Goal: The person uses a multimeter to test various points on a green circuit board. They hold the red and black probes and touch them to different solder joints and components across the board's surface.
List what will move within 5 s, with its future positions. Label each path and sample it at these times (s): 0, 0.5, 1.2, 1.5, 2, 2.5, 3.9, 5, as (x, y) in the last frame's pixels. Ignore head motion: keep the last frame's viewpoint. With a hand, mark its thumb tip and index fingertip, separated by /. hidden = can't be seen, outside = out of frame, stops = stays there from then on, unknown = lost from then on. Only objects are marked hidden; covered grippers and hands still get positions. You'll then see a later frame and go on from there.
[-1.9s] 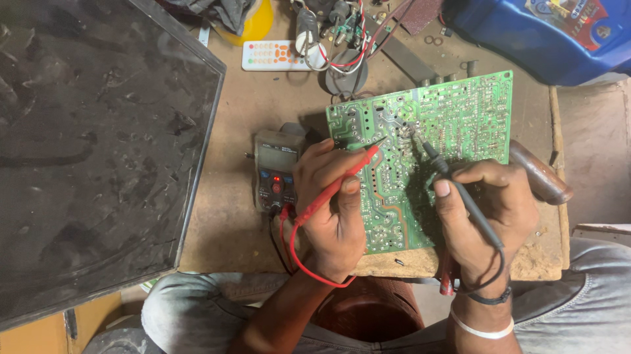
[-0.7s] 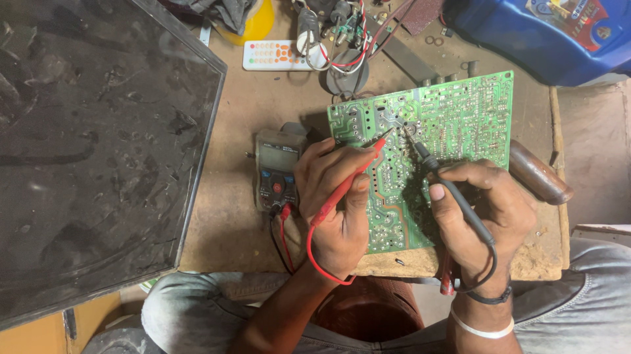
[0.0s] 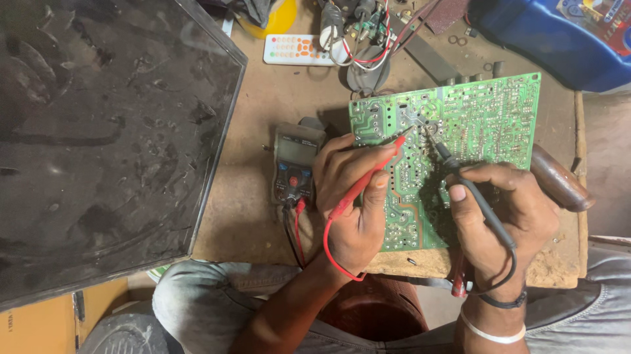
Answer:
red multimeter probe: (363, 181) (361, 179) (370, 181) (374, 182) (380, 185) (374, 183) (369, 183) (350, 189)
black multimeter probe: (476, 195) (474, 196) (496, 195) (497, 196) (523, 202) (516, 215) (523, 233) (487, 258)
left hand: (387, 171)/(390, 148) (384, 171)/(390, 148) (389, 170)/(388, 153) (398, 170)/(392, 153) (397, 170)/(394, 157) (398, 169)/(397, 156) (393, 169)/(391, 158) (380, 177)/(375, 164)
right hand: (456, 183)/(471, 175) (454, 186)/(463, 166) (479, 182)/(485, 169) (480, 179)/(484, 171) (503, 177)/(517, 180) (488, 174)/(502, 165) (485, 200)/(474, 190) (459, 229)/(470, 217)

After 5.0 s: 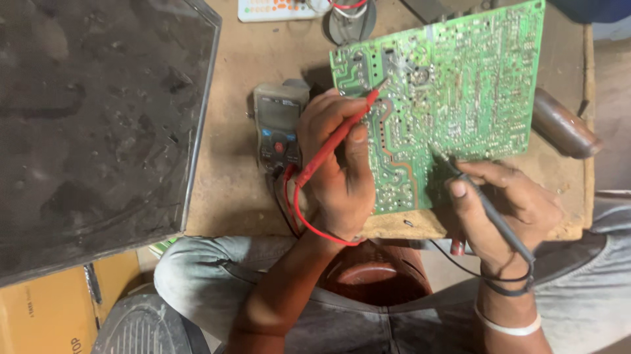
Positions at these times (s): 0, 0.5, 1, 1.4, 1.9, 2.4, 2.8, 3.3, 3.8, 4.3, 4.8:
red multimeter probe: (334, 140) (342, 135) (335, 129) (359, 138) (365, 169) (375, 176) (377, 185) (390, 197) (398, 198) (401, 196) (398, 183)
black multimeter probe: (487, 206) (485, 200) (482, 195) (478, 196) (477, 201) (475, 204) (477, 200) (479, 200) (480, 198) (480, 194) (513, 198)
left hand: (366, 123)/(360, 110) (376, 118)/(366, 98) (372, 121)/(369, 117) (395, 130)/(391, 125) (401, 157)/(391, 141) (407, 158)/(398, 143) (405, 158)/(397, 142) (413, 168)/(413, 158) (421, 172)/(415, 158) (421, 174)/(417, 156) (416, 164)/(419, 149)
right hand: (456, 179)/(468, 166) (461, 179)/(467, 170) (454, 171)/(464, 164) (448, 171)/(463, 164) (448, 177)/(461, 168) (450, 180)/(462, 167) (449, 176)/(463, 164) (450, 177)/(460, 165) (452, 176)/(461, 163) (452, 175)/(464, 158) (488, 165)/(497, 154)

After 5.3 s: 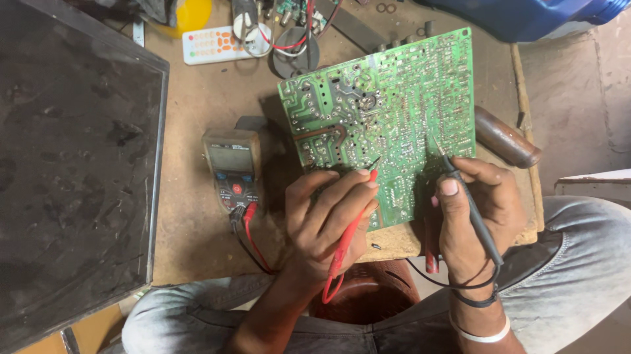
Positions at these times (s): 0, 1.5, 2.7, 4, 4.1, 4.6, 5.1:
red multimeter probe: (354, 220) (365, 208) (364, 211) (364, 211) (365, 211) (366, 210) (375, 215)
black multimeter probe: (471, 208) (461, 217) stops
left hand: (372, 193)/(372, 183) (383, 200)/(381, 174) (380, 196)/(381, 173) (383, 196)/(382, 174) (383, 196)/(382, 174) (381, 196)/(383, 170) (389, 204)/(397, 175)
right hand: (447, 179)/(457, 168) (429, 192)/(434, 183) stops

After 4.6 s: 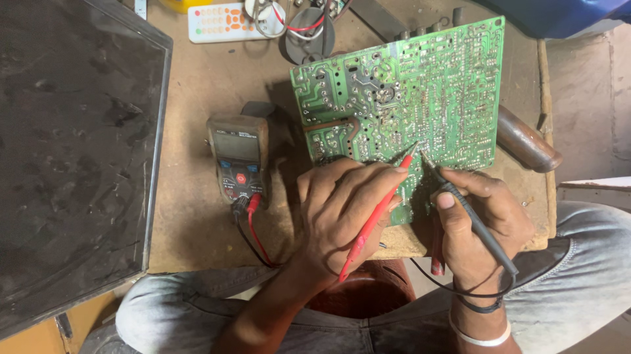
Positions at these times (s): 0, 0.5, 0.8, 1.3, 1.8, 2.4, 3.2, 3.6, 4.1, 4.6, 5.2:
red multimeter probe: (381, 207) (389, 213) (386, 220) (384, 216) stops
black multimeter probe: (473, 219) (473, 220) (475, 218) (475, 219) (475, 219) (485, 206) (505, 208) (504, 207) (501, 207) stops
left hand: (396, 193)/(401, 167) (404, 201)/(414, 172) (407, 208)/(414, 177) (405, 203)/(412, 172) (402, 201)/(411, 171) stops
right hand: (443, 192)/(452, 180) (443, 192)/(452, 176) (444, 191)/(453, 179) (445, 193)/(452, 180) (445, 195)/(453, 181) (464, 185)/(485, 178) (486, 202)/(476, 180) (486, 200)/(474, 179) (482, 197)/(473, 179) stops

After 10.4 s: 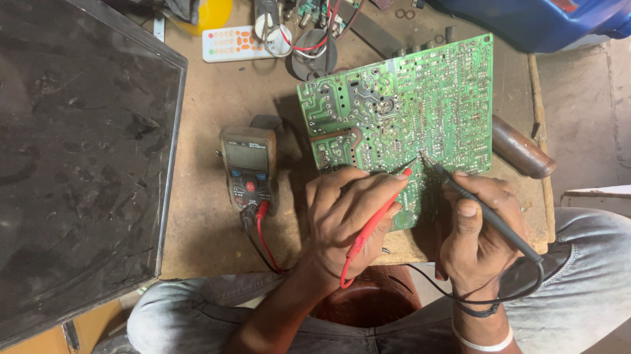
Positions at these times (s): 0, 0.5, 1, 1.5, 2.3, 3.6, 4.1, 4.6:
black multimeter probe: (487, 211) (493, 209) (495, 210) (497, 209) (504, 212) (497, 209) (493, 221) (490, 215)
right hand: (466, 197)/(462, 183) (473, 196)/(466, 181) (476, 198)/(469, 182) (477, 198)/(470, 183) (488, 201)/(475, 188) (476, 191)/(484, 179) (472, 191)/(479, 190) (472, 187)/(476, 186)

